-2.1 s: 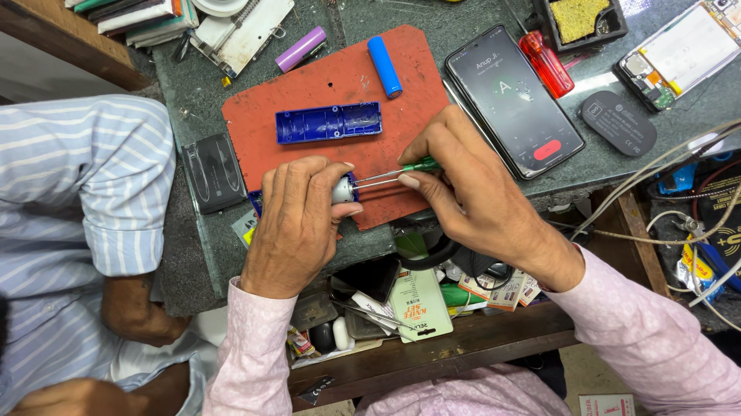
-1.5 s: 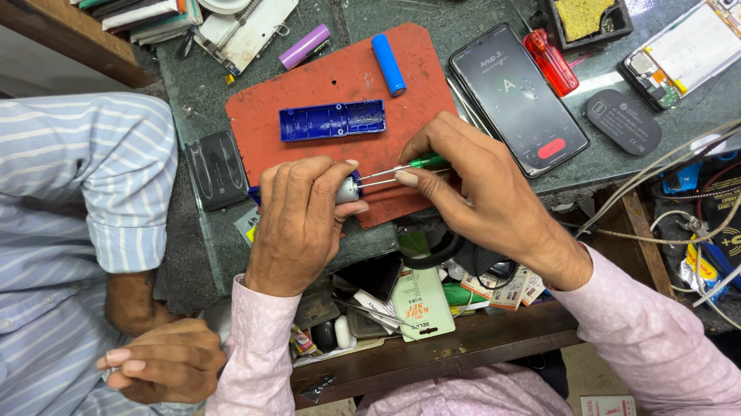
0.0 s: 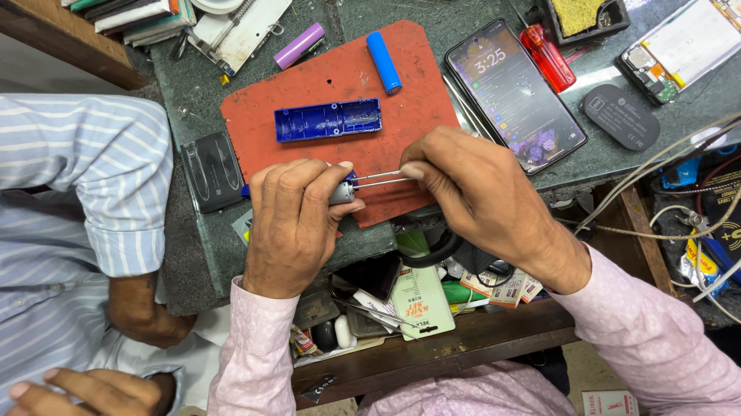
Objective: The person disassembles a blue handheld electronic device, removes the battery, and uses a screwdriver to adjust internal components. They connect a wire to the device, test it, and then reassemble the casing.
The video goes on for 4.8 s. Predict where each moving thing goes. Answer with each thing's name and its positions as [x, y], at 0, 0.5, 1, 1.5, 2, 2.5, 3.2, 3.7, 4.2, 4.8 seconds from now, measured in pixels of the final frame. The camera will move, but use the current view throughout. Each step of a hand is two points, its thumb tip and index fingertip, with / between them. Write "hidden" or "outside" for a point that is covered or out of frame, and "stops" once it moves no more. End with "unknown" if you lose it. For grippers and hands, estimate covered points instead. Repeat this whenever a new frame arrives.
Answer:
green-handled screwdriver: [398, 172] [407, 168] [409, 164] [414, 163] [430, 155] [448, 139] hidden hidden hidden [424, 146]
blue casing half with circuit board: [300, 185] [296, 186] [295, 185] [296, 184] [301, 182] [304, 181] [263, 166] hidden hidden [281, 171]
silver motor with long shaft: [342, 192] [341, 190] [340, 189] [341, 186] [348, 184] [350, 182] hidden hidden hidden [333, 174]
left hand: [363, 202]/[344, 163] [361, 200]/[342, 161] [360, 201]/[342, 160] [361, 199]/[341, 157] [362, 200]/[344, 156] [366, 198]/[343, 157] [363, 190]/[338, 149] unknown
right hand: [405, 172]/[410, 163] [409, 168]/[401, 144] [406, 182]/[400, 142] [405, 180]/[402, 142] [418, 173]/[408, 141] [417, 162]/[412, 132] unknown

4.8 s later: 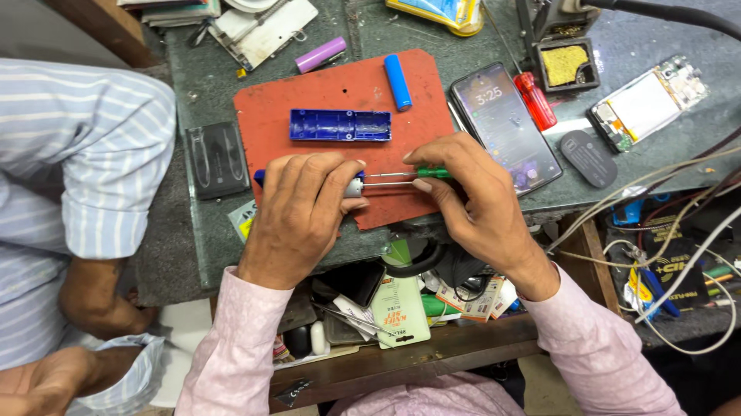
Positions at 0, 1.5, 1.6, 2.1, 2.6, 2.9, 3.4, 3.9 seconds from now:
green-handled screwdriver: [415, 173] outside outside [421, 101] stops
blue casing half with circuit board: [308, 179] [219, 178] [218, 177] [237, 196] [300, 214] [319, 209] [295, 189] [299, 191]
silver motor with long shaft: [353, 187] [261, 183] [257, 183] [283, 193] [348, 206] [367, 202] [332, 200] [344, 200]
left hand: [359, 204]/[349, 163] [268, 192]/[250, 152] [270, 199]/[246, 153] [286, 220]/[264, 179] [316, 226]/[295, 189] [323, 231]/[311, 183] [307, 210]/[301, 168] [305, 227]/[305, 176]
right hand: [429, 184]/[421, 164] outside outside [323, 193]/[325, 171] [395, 208]/[387, 203] [405, 202]/[404, 200] [359, 217]/[363, 184] [351, 214]/[350, 190]

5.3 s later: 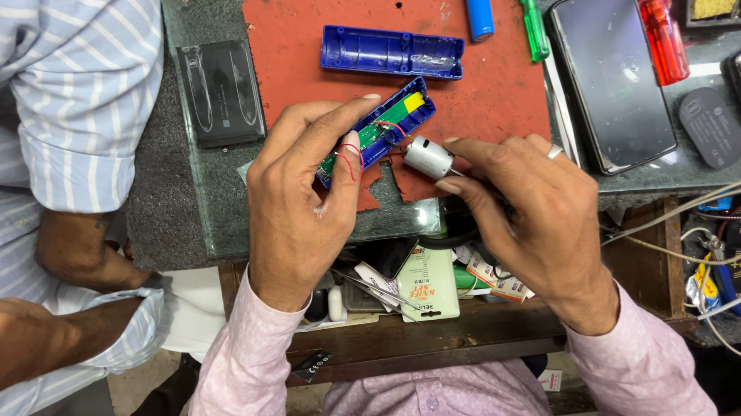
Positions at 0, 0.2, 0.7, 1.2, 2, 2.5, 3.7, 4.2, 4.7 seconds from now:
blue casing half with circuit board: [377, 131] [375, 132] [397, 135] [384, 152] [420, 181] [431, 157] [424, 140] stops
silver motor with long shaft: [428, 158] [423, 165] [430, 177] [398, 203] [399, 231] [406, 202] [409, 185] stops
black soldering iron: hidden hidden hidden hidden hidden hidden [529, 266] [505, 262] [506, 261]
left hand: [352, 138]/[367, 100] [354, 138]/[372, 95] [348, 161]/[374, 90] [419, 221]/[376, 192] [421, 251]/[400, 200] [413, 218]/[408, 171] [415, 202]/[416, 144] stops
right hand: [449, 179]/[453, 147] [456, 171]/[459, 134] [435, 209]/[447, 173] [412, 255]/[447, 200] outside outside [495, 237]/[495, 199] [476, 227]/[481, 205] [480, 222]/[480, 211]

